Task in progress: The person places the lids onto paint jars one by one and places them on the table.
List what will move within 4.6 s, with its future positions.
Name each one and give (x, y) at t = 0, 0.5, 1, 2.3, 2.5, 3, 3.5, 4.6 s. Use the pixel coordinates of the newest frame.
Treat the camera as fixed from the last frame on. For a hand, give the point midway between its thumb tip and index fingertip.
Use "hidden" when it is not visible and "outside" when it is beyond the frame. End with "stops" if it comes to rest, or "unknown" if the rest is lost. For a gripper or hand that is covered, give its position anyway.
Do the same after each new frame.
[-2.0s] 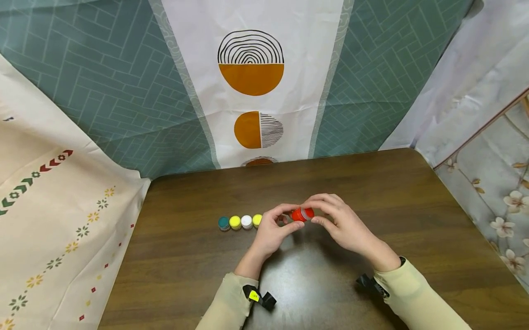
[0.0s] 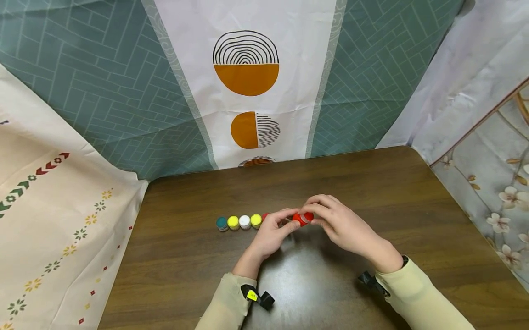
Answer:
red paint jar: (298, 220) (300, 221) (298, 220) (299, 220) (298, 220) (300, 225) (301, 227) (280, 221)
red paint jar lid: (307, 216) (310, 217) (306, 216) (306, 216) (305, 217) (310, 221) (310, 223) (280, 215)
left hand: (300, 218) (304, 222) (301, 219) (301, 220) (298, 218) (304, 226) (303, 231) (281, 218)

